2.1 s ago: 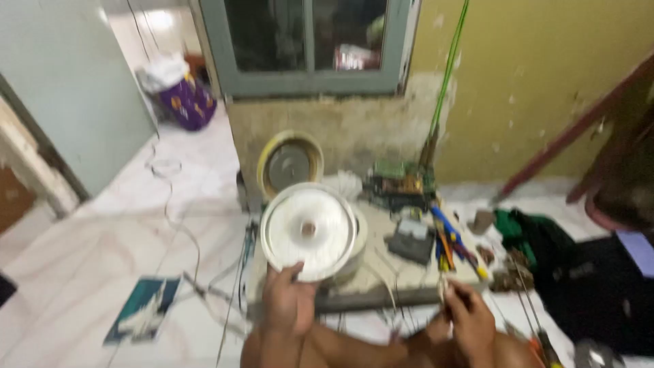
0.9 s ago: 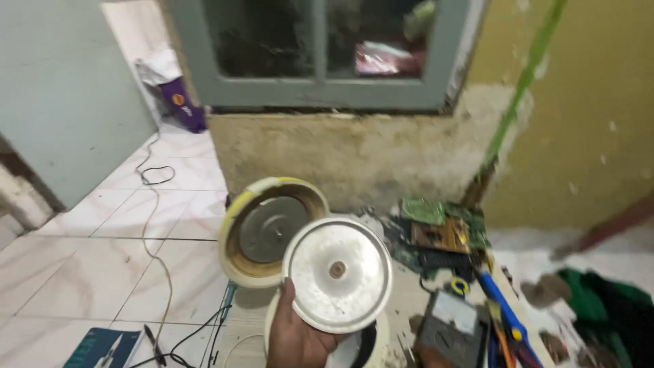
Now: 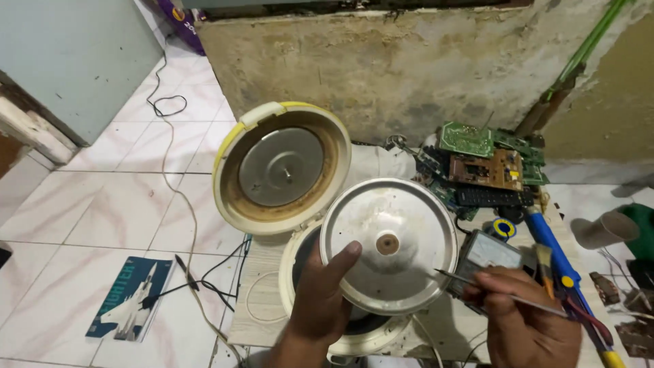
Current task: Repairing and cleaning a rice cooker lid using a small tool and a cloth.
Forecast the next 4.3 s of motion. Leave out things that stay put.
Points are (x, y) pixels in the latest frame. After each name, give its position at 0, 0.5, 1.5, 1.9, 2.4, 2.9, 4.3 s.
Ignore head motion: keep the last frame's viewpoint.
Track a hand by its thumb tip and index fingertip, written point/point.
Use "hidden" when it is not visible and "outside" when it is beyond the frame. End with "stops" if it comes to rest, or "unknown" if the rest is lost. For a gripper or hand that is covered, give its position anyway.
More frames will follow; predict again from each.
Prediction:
round aluminium inner lid plate: (388, 245) (397, 249) (395, 249) (400, 249) stops
thin pointed metal tool: (501, 292) (468, 285) (427, 304) (437, 297) (438, 295) (436, 292) (431, 301)
left hand: (355, 246)/(357, 222) (351, 251)/(362, 233) (357, 256)/(361, 242) (358, 255)/(365, 243) (350, 252)/(367, 240) stops
right hand: (495, 293)/(489, 277) (457, 284)/(460, 277) (411, 300)/(419, 302) (419, 293)/(429, 294) (419, 293)/(431, 294) (417, 292)/(429, 290) (411, 299)/(423, 301)

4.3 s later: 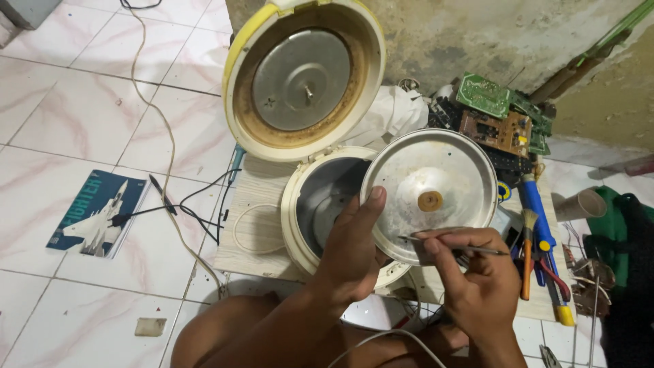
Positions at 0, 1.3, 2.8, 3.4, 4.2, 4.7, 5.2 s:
thin pointed metal tool: (455, 246) (468, 241) (469, 243) (461, 241) (450, 248) (468, 250) (454, 250)
right hand: (432, 243)/(447, 245) (446, 235)/(462, 239) (440, 236)/(455, 237) (438, 236)/(450, 240) (431, 242)/(442, 245) (434, 242)/(450, 245) (429, 247)/(446, 249)

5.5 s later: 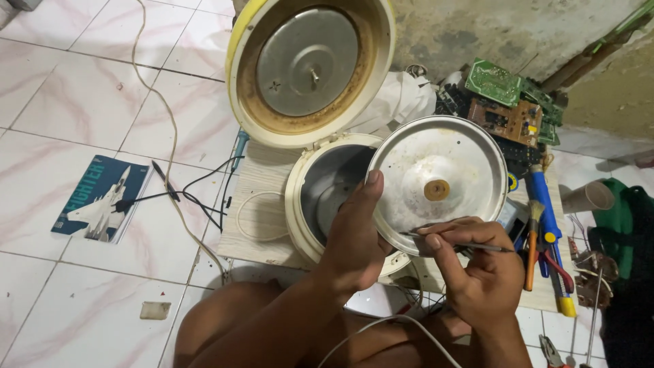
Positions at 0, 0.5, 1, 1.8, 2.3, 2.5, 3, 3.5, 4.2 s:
thin pointed metal tool: (460, 242) (464, 242) (460, 245) (451, 245) (453, 246) (454, 247) (468, 249) (464, 250) (454, 255)
right hand: (432, 237)/(450, 241) (437, 236)/(453, 242) (429, 237)/(445, 244) (426, 236)/(443, 243) (426, 237)/(444, 243) (426, 239)/(443, 246) (441, 239)/(458, 247) (430, 243)/(449, 248) (423, 249)/(442, 254)

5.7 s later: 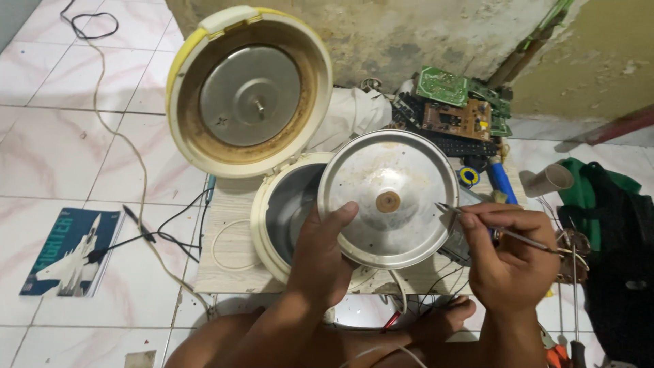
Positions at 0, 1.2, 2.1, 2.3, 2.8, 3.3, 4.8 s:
round aluminium inner lid plate: (388, 199) (398, 212) (399, 214) (399, 214) (399, 215) (399, 215) (406, 225)
left hand: (352, 206)/(356, 185) (369, 213)/(365, 194) (368, 214)/(366, 196) (369, 215)/(366, 197) (370, 215)/(372, 199) (370, 215)/(368, 199) (376, 219)/(375, 199)

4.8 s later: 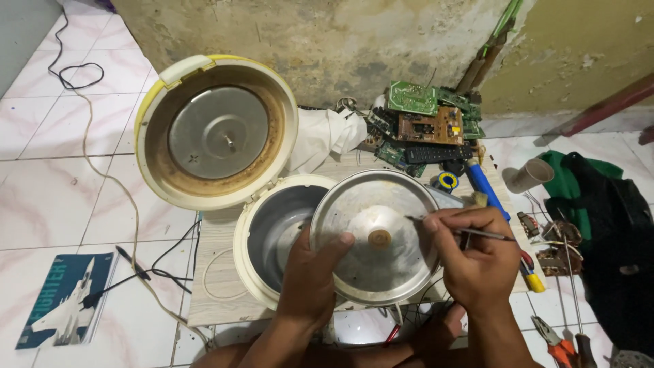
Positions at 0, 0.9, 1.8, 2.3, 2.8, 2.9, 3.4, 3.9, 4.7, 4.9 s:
round aluminium inner lid plate: (378, 237) (380, 239) (380, 240) (382, 241) (384, 244) (385, 245) (386, 246) (391, 256) (396, 266) (398, 271)
left hand: (347, 235)/(348, 216) (349, 236)/(352, 216) (351, 238)/(350, 220) (350, 238)/(350, 220) (354, 242)/(356, 227) (355, 241)/(358, 228) (357, 241)/(359, 227) (359, 244)/(363, 229) (365, 252)/(366, 231) (370, 253)/(372, 237)
right hand: (431, 221)/(449, 223) (429, 223)/(448, 223) (434, 217)/(453, 221) (434, 217)/(455, 222) (437, 214)/(456, 219) (427, 221)/(446, 225) (429, 222)/(449, 226) (445, 212)/(463, 219) (432, 217)/(450, 227) (428, 221)/(447, 228)

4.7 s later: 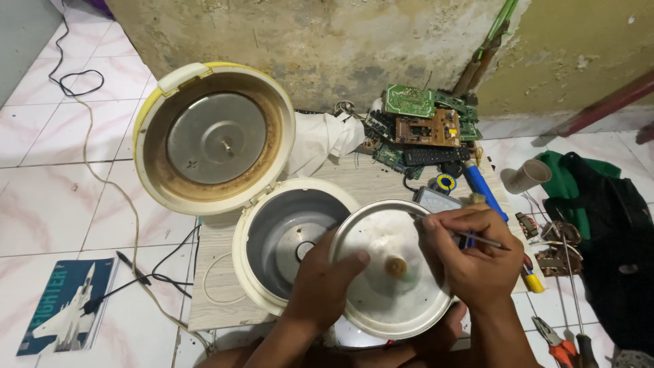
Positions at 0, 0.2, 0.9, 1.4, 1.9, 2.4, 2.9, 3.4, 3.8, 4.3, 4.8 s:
round aluminium inner lid plate: (394, 269) (396, 273) (398, 275) (400, 278) (381, 243) (416, 209) (369, 208) (359, 191) (351, 182) (328, 176) (290, 163)
thin pointed metal tool: (462, 232) (462, 234) (457, 237) (444, 249) (491, 225) (496, 249) (438, 234) (439, 248) (466, 247) hidden hidden
left hand: (363, 255)/(364, 234) (368, 256)/(370, 240) (366, 260)/(365, 233) (367, 262)/(371, 248) (331, 240)/(342, 224) (331, 233)/(318, 204) (330, 231)/(332, 203) (323, 224)/(320, 199) (319, 224)/(312, 199) (300, 221)/(291, 200) (269, 218)/(236, 196)
right hand: (429, 220)/(447, 229) (426, 224)/(444, 230) (427, 225)/(445, 233) (409, 236)/(426, 242) (510, 213)/(489, 216) (464, 221)/(479, 220) (413, 250)/(411, 219) (430, 243)/(430, 218) (455, 222)/(437, 222) (387, 253)/(378, 242) (405, 235)/(405, 230)

